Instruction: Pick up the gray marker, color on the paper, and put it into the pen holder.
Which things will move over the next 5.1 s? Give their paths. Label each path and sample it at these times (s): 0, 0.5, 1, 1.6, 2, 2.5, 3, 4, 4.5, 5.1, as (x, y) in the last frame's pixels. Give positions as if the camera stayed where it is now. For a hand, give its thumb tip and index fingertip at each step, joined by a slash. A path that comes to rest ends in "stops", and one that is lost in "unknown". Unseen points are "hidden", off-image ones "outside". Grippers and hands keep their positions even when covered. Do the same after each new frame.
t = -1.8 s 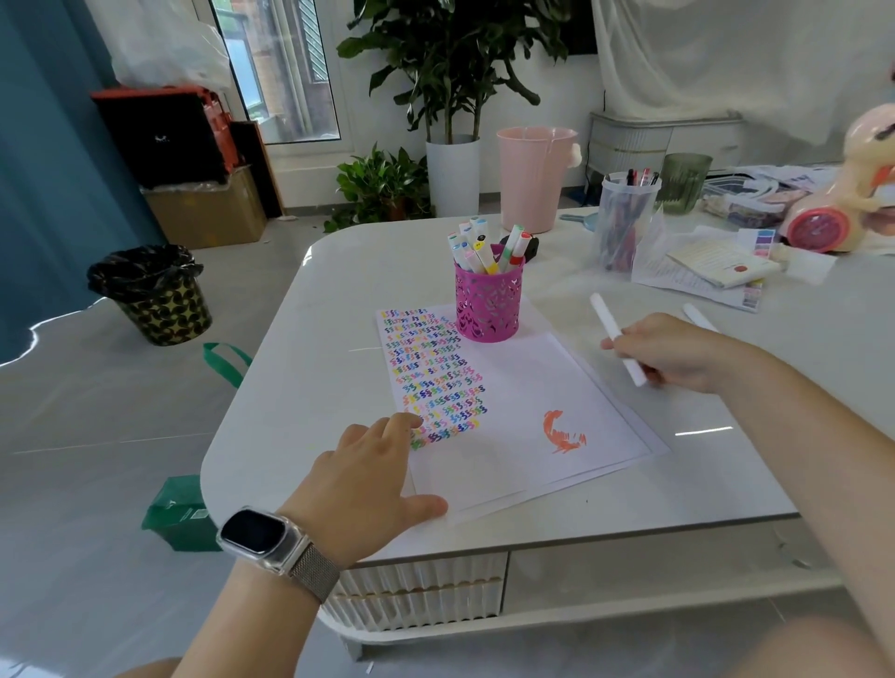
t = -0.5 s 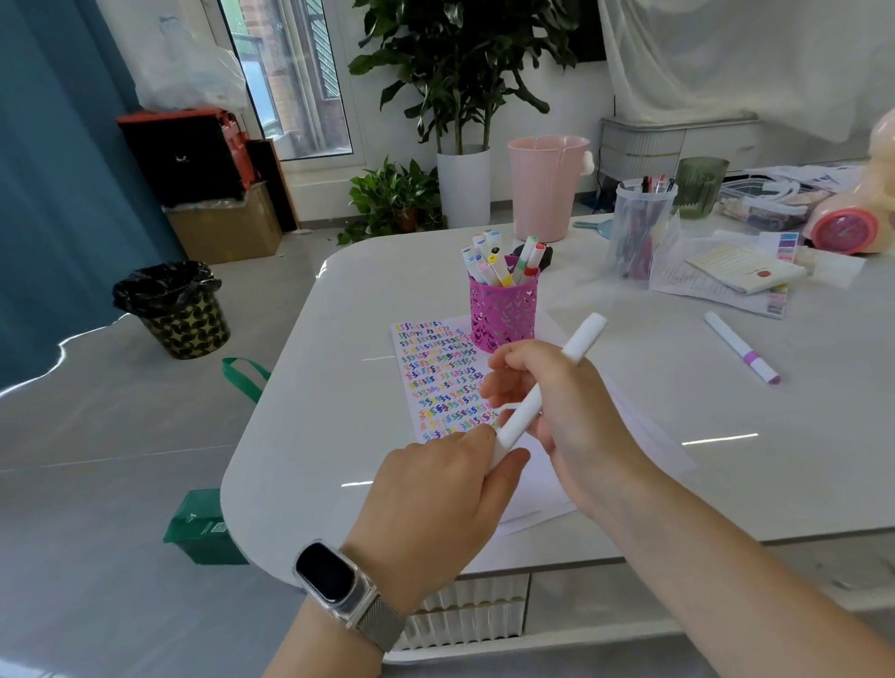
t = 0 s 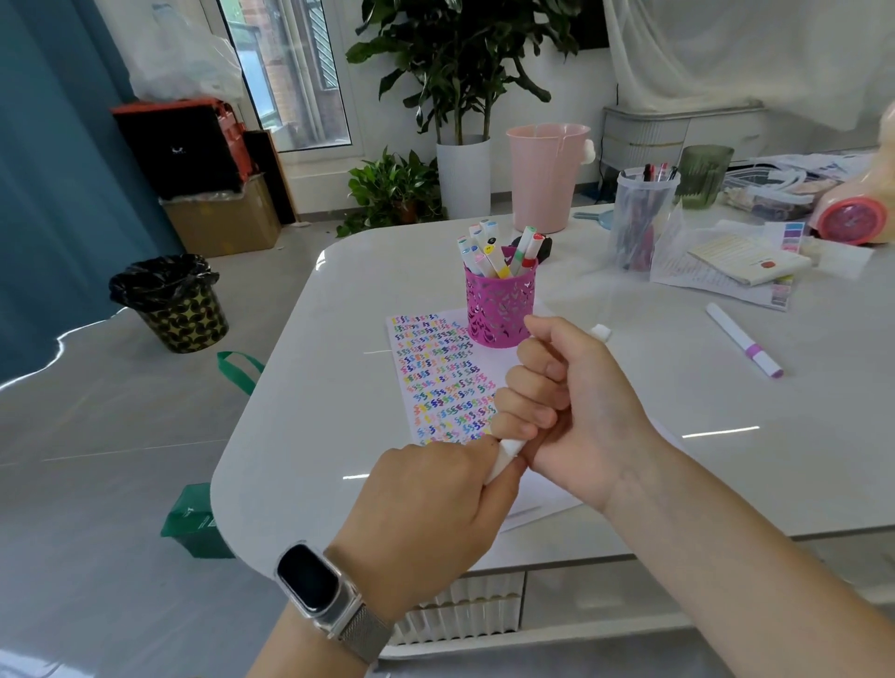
white marker with gray tip: (548, 396) (540, 418) (553, 402) (637, 351) (550, 349) (543, 359) (540, 375) (536, 372) (626, 328) (534, 359)
gray marker's cap: hidden hidden hidden (451, 440) (467, 464) (437, 448) hidden hidden hidden (432, 402)
left hand: (527, 463)/(464, 496) (516, 453)/(473, 468) (558, 426)/(519, 480) (476, 427)/(441, 502) (497, 457)/(460, 489) (476, 470)/(442, 449) (468, 474)/(430, 461) (467, 476)/(429, 465) (436, 432)/(412, 462) (453, 404)/(452, 408)
right hand: (520, 320)/(565, 372) (537, 320)/(573, 371) (540, 305)/(588, 341) (660, 284)/(682, 319) (573, 280)/(505, 349) (487, 371)/(501, 384) (489, 404)/(524, 407) (487, 405)/(524, 404) (577, 278)/(601, 319) (489, 347)/(486, 371)

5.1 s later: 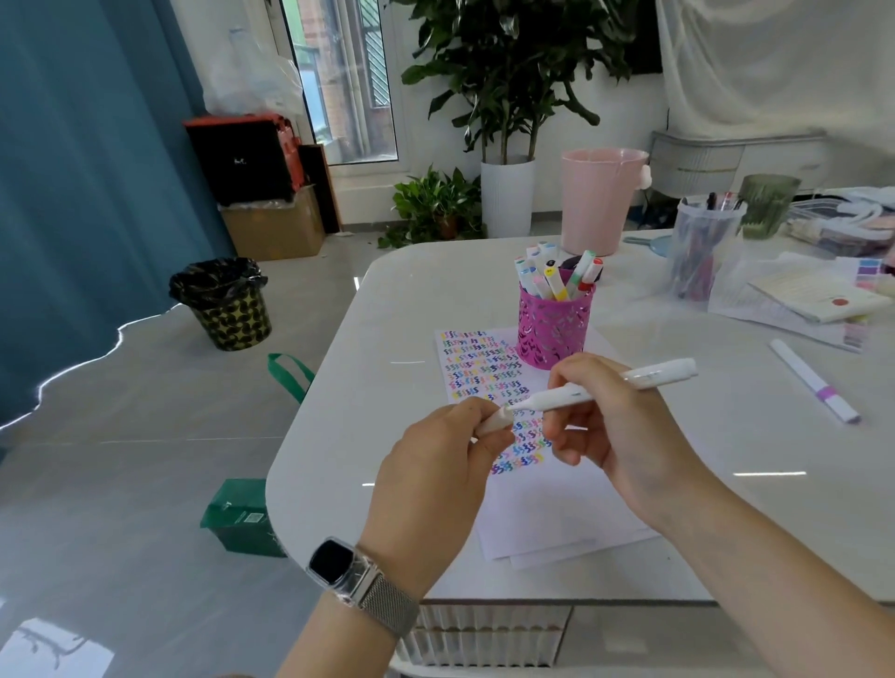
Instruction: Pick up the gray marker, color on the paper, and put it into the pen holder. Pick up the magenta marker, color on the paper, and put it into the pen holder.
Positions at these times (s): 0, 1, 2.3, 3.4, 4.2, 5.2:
white marker with gray tip: (601, 387) (576, 410) (489, 413) (597, 267) hidden hidden
white marker with magenta band: (814, 380) (814, 380) (814, 380) (814, 380) (814, 380) (750, 358)
left hand: (514, 426)/(512, 429) (532, 426)/(532, 406) (465, 398)/(463, 428) (492, 478)/(475, 435) (482, 463)/(478, 437) (494, 476)/(482, 436)
right hand: (553, 371)/(551, 395) (529, 393)/(577, 410) (507, 428)/(496, 380) (601, 257)/(615, 224) (647, 302)/(652, 358) (743, 400)/(738, 401)

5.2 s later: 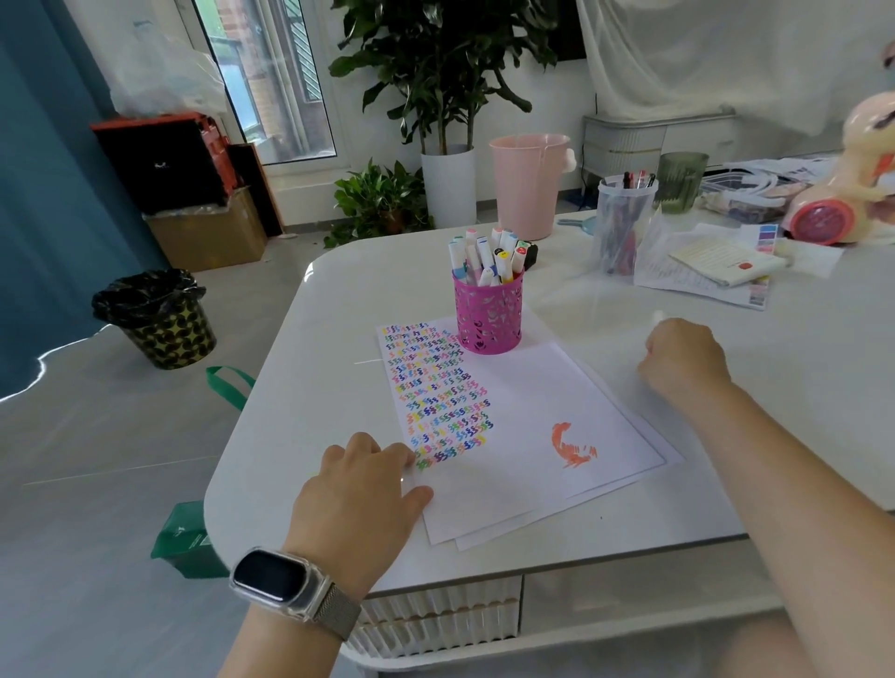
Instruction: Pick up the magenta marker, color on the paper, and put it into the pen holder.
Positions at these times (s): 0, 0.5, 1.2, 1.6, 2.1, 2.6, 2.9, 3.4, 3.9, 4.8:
white marker with magenta band: (666, 324) (617, 361) (533, 355) (534, 380) (541, 410) (545, 415) (538, 416) (547, 417) (569, 411) (586, 340)
left hand: (435, 464)/(423, 426) (435, 459)/(413, 421) (513, 445)/(513, 416) (484, 429)/(466, 453) (504, 428)/(468, 471) (508, 427)/(471, 465) (504, 430)/(474, 461) (517, 430)/(484, 470) (550, 434)/(514, 479) (492, 455)/(466, 505)
right hand: (664, 364)/(659, 365) (627, 388)/(631, 354) (472, 362)/(470, 388) (513, 329)/(550, 381) (541, 308)/(581, 366) (568, 308)/(601, 368) (557, 314)/(589, 371) (556, 307)/(600, 366) (573, 298)/(610, 350) (624, 270)/(545, 334)

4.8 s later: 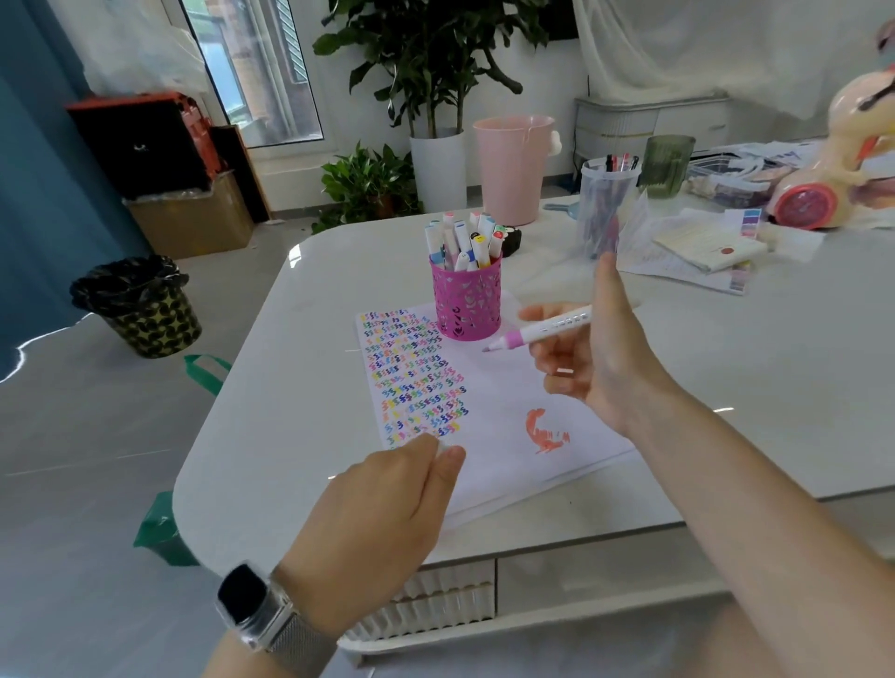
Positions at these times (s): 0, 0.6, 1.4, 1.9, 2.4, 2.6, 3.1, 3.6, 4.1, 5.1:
white marker with magenta band: (557, 326) (512, 359) (507, 365) (503, 366) (561, 319) (523, 338) (528, 336) (503, 347) (482, 366) (455, 375)
magenta marker's cap: (441, 449) (395, 481) (398, 488) (398, 487) (404, 461) (409, 428) (406, 413) (409, 415) hidden hidden
left hand: (455, 443)/(432, 492) (418, 478)/(372, 506) (425, 475)/(376, 508) (424, 476)/(375, 509) (434, 455)/(385, 491) (413, 427)/(399, 465) (423, 413)/(416, 420) (428, 412)/(421, 422) (436, 419)/(431, 427) (404, 389)/(428, 395)
right hand: (596, 255)/(517, 320) (459, 382)/(482, 397) (464, 381)/(486, 385) (463, 387)/(483, 391) (497, 298)/(513, 335) (452, 328)/(469, 352) (486, 309)/(474, 348) (457, 337)/(496, 360) (445, 353)/(486, 371) (407, 357)/(443, 387)

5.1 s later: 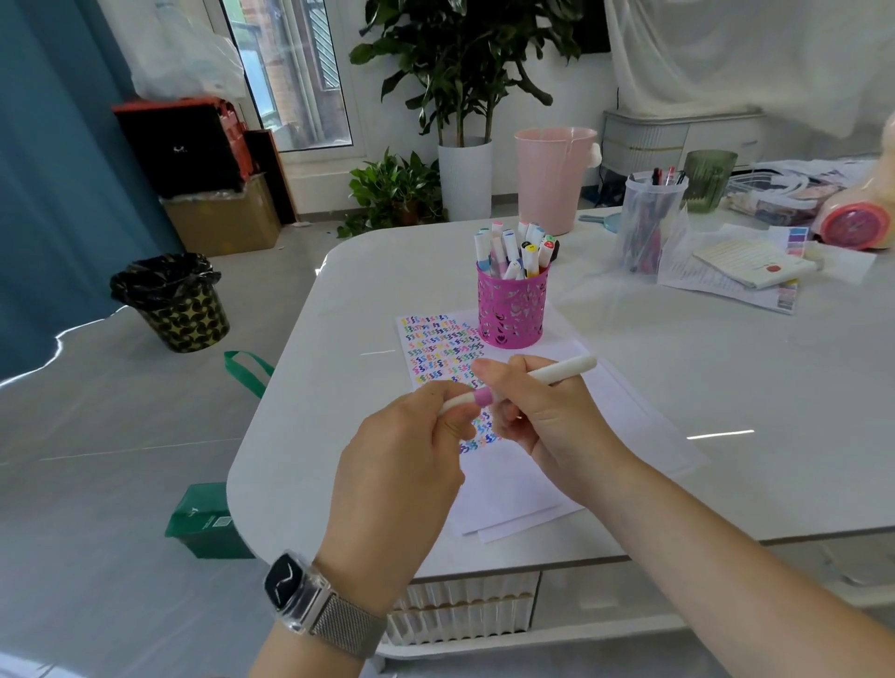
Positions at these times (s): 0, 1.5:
white marker with magenta band: (520, 382) (532, 241)
left hand: (471, 392)/(493, 400) (440, 467)/(419, 445)
right hand: (469, 362)/(508, 392) (530, 245)/(522, 206)

